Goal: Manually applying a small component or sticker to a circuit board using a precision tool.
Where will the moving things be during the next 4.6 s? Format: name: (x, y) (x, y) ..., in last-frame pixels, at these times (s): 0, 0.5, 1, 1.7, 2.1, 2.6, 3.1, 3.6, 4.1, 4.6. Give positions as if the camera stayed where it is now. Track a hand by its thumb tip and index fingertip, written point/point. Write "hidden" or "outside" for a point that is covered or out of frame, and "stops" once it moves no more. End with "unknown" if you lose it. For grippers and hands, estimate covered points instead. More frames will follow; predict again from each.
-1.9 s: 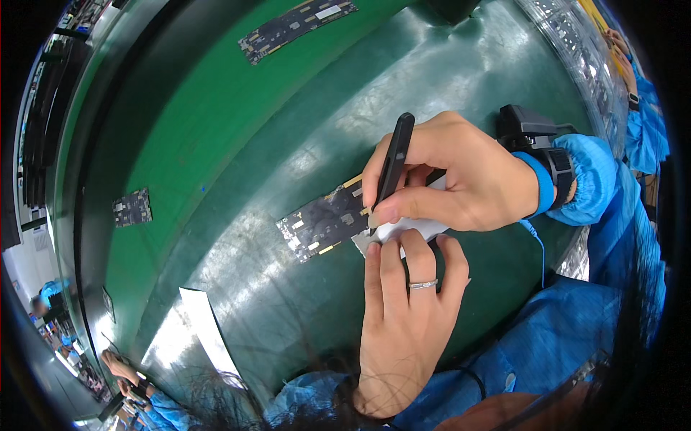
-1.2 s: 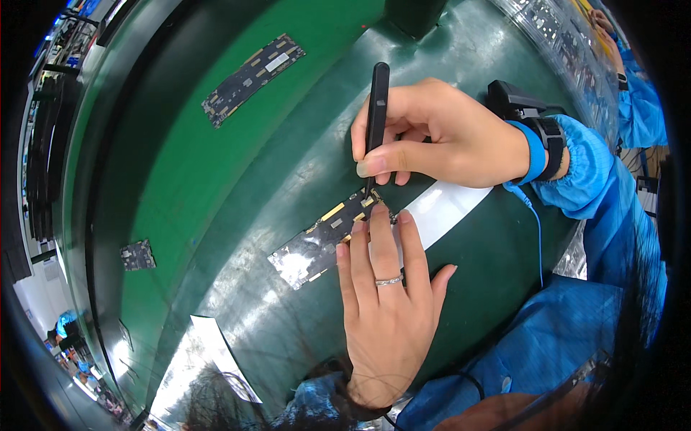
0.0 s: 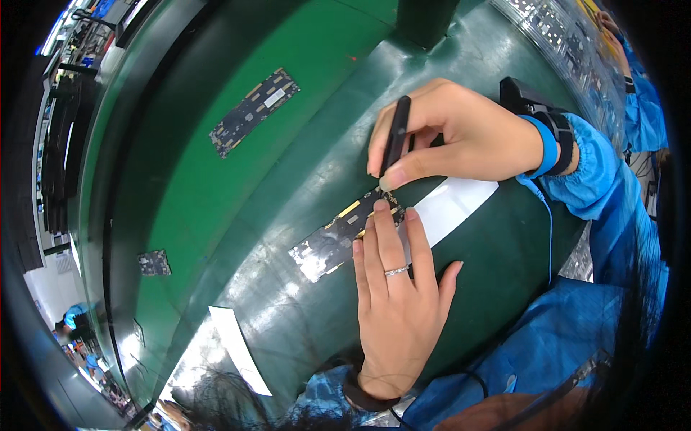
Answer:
black tweezers: (395, 142) (405, 217) (402, 217) (416, 180) (431, 167) (429, 156) (481, 119) (518, 112) (523, 286) (486, 218)
white sticker backing strip: (445, 209) (425, 237) (424, 240) (423, 234) (429, 219) (429, 219) (429, 219) (385, 119) (428, 235) (449, 249)
black circuit board: (343, 235) (332, 257) (332, 257) (332, 257) (350, 238) (354, 223) (359, 250) (278, 87) (240, 154) (240, 154)
black circuit board: (254, 111) (254, 111) (254, 111) (254, 111) (254, 111) (254, 111) (254, 111) (254, 111) (251, 159) (364, 215)
left hand: (451, 263)/(407, 213) (470, 317)/(439, 268) (459, 310)/(420, 268) (453, 310)/(412, 270) (458, 291)/(411, 245) (460, 279)/(412, 231) (470, 282)/(424, 231) (293, 147)/(237, 110) (234, 221)/(204, 215) (466, 337)/(435, 299)
right hand: (390, 185)/(386, 173) (396, 249)/(379, 226) (395, 252)/(382, 235) (401, 213)/(393, 204) (418, 199)/(411, 191) (418, 188)/(415, 180) (475, 134)/(449, 121) (507, 128)/(480, 117) (502, 302)/(489, 301) (475, 261)/(453, 255)

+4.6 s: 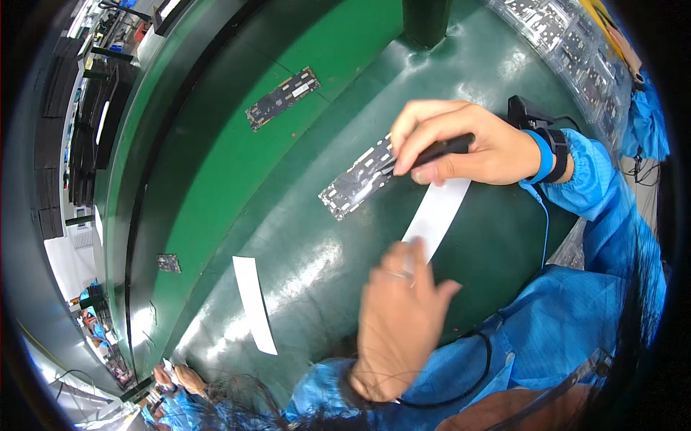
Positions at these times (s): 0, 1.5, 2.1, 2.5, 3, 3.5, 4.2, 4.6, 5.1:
black tweezers: (430, 153) (404, 92) (399, 88) (406, 86) (405, 87) (403, 85) (404, 92) (408, 99) (402, 160)
white sticker backing strip: (436, 215) (440, 186) (456, 182) (456, 182) (456, 182) (456, 182) (456, 182) (456, 182) (433, 190)
left hand: (441, 284)/(409, 236) (462, 235)/(437, 188) (453, 199)/(413, 154) (454, 193)/(419, 143) (457, 191)/(418, 148) (451, 195)/(416, 146) (453, 196)/(418, 147) (451, 201)/(412, 156) (459, 267)/(426, 213)
right hand: (425, 185)/(407, 178) (397, 116)/(392, 111) (392, 118)/(391, 111) (399, 114)/(400, 107) (402, 117)/(399, 110) (396, 113)/(395, 106) (398, 121)/(401, 114) (398, 126)/(394, 114) (395, 185)/(388, 171)

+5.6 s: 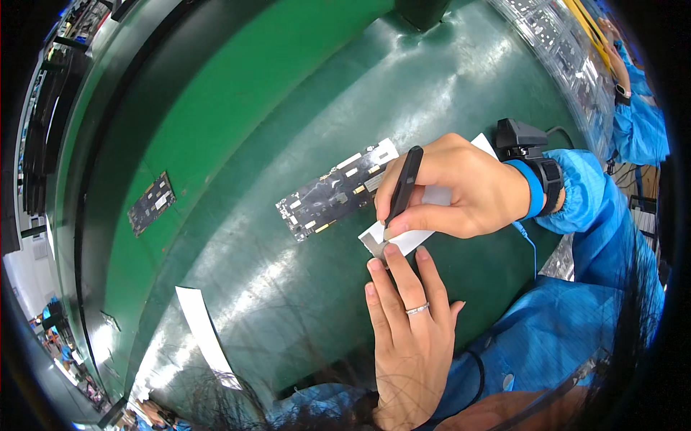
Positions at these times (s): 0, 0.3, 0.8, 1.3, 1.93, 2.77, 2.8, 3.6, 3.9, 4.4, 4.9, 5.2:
black tweezers: (402, 191) (427, 115) (428, 84) (423, 82) (430, 126) (416, 191) (416, 191) (386, 103) (393, 108) (398, 106) (425, 81) (482, 35)
white sticker backing strip: (422, 210) (422, 213) (442, 194) (442, 194) (442, 194) (430, 213) (430, 213) (431, 205) stops
black circuit board: (337, 191) (337, 191) (354, 181) (354, 176) (342, 196) (342, 196) (342, 196) (342, 196) (350, 201) (356, 197) (366, 192) (247, 101)
left hand: (432, 272)/(427, 253) (463, 296)/(428, 247) (468, 246)/(429, 183) (471, 234)/(428, 178) (485, 276)/(439, 218) (448, 289)/(418, 251) (451, 294)/(417, 254) (459, 282)/(395, 241) (447, 252)/(386, 204) (449, 247)/(393, 195) (463, 248)/(399, 190) (374, 122)/(274, 77)
right hand: (397, 229)/(389, 209) (415, 168)/(401, 155) (422, 118)/(417, 114) (422, 119)/(415, 110) (425, 167)/(409, 147) (412, 234)/(404, 217) (412, 235)/(404, 218) (374, 146)/(369, 142) (379, 142)/(372, 137) (383, 141)/(379, 136) (415, 108)/(399, 103) (476, 50)/(451, 44)

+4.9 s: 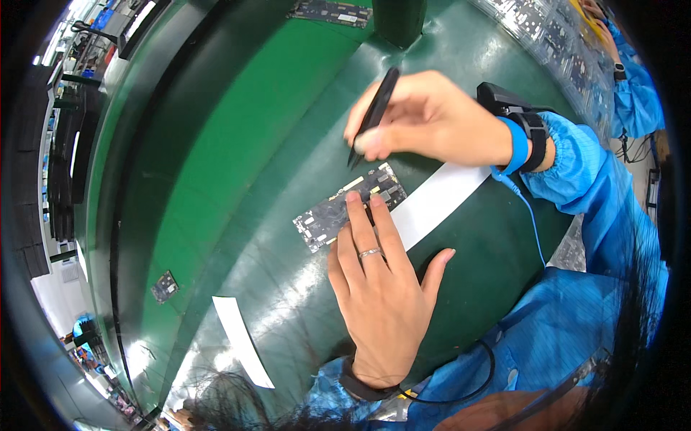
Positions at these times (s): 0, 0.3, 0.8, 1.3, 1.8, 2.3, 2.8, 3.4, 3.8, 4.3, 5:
black tweezers: (374, 116) (416, 64) (487, 36) (450, 125) (408, 194) (408, 167) (416, 70) (413, 65) (412, 64) (418, 67) (398, 165)
white sticker backing strip: (435, 200) (435, 200) (435, 200) (435, 200) (431, 198) (428, 197) (454, 183) (454, 183) (454, 183) (454, 183) (432, 192)
black circuit board: (349, 207) (248, 148) (216, 150) stops
black circuit board: (329, 12) (329, 12) (338, 11) (381, 145) (366, 163) (366, 163) (371, 165) (373, 156) (372, 158) (375, 159) (358, 167)
left hand: (439, 248)/(371, 204) (340, 155)/(262, 132) (354, 17)/outside (392, 171)/(381, 132) (450, 295)/(414, 252) (452, 282)/(409, 240) (456, 203)/(413, 149) (460, 199)/(417, 138) (461, 197)/(418, 137) (467, 189)/(423, 134) (472, 276)/(432, 220)
right hand: (365, 142)/(357, 137) (406, 83)/(389, 80) (468, 47)/(450, 45) (447, 165)/(428, 151) (410, 226)/(401, 214) (407, 204)/(396, 192) (408, 89)/(399, 90) (404, 89)/(402, 91) (405, 86)/(403, 89) (416, 92)/(411, 91) (400, 191)/(393, 179)

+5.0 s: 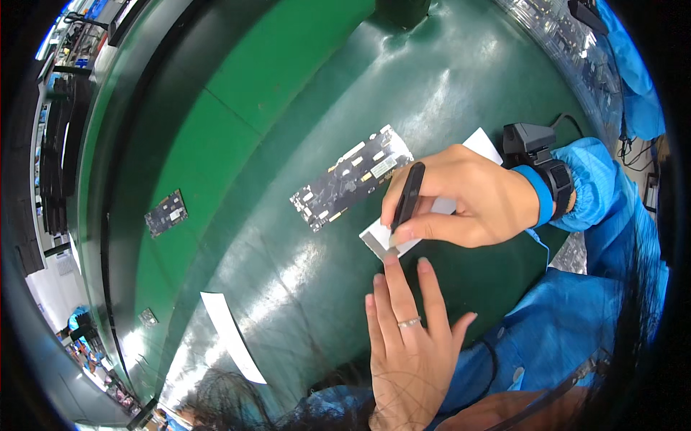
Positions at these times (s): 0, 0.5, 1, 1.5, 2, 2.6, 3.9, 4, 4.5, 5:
black tweezers: (405, 203) (400, 213) (377, 87) (372, 84) (370, 86) (359, 337) (374, 250) (375, 248) (412, 131) (428, 93)
white sticker backing strip: (431, 205) (430, 209) (444, 197) (444, 197) (444, 197) (443, 256) (428, 199) (427, 197) (449, 203) (449, 203)
black circuit board: (351, 178) (351, 178) (351, 178) (354, 182) (352, 184) (342, 198) (342, 198) (342, 198) (342, 198) (350, 182)
left hand: (472, 310)/(436, 255) (455, 317)/(419, 272) (458, 280)/(396, 234) (455, 227)/(386, 174) (453, 225)/(386, 174) (431, 412)/(372, 403) (434, 317)/(393, 283) (433, 320)/(392, 287) (453, 286)/(400, 242) (464, 230)/(410, 173)
right hand: (405, 238)/(397, 219) (397, 251)/(390, 236) (370, 119)/(361, 119) (362, 118)/(360, 116) (364, 123)/(366, 119) (343, 358)/(329, 317) (370, 273)/(363, 261) (369, 275)/(362, 263) (403, 156)/(393, 151) (418, 122)/(413, 118)

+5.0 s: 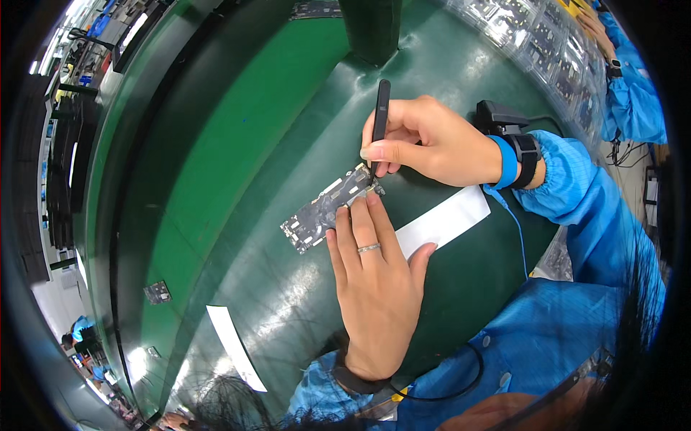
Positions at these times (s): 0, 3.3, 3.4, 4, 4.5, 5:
black tweezers: (379, 129) hidden hidden (289, 365) (310, 326) (316, 343)
black circuit board: (331, 208) (144, 282) stops
black circuit board: (317, 10) hidden hidden (232, 182) (188, 174) (257, 322)
left hand: (427, 246)/(370, 200) (153, 160)/(131, 151) (166, 182)/(138, 164) (179, 239)/(140, 215) (164, 240)/(145, 217) (250, 351)/(215, 339)

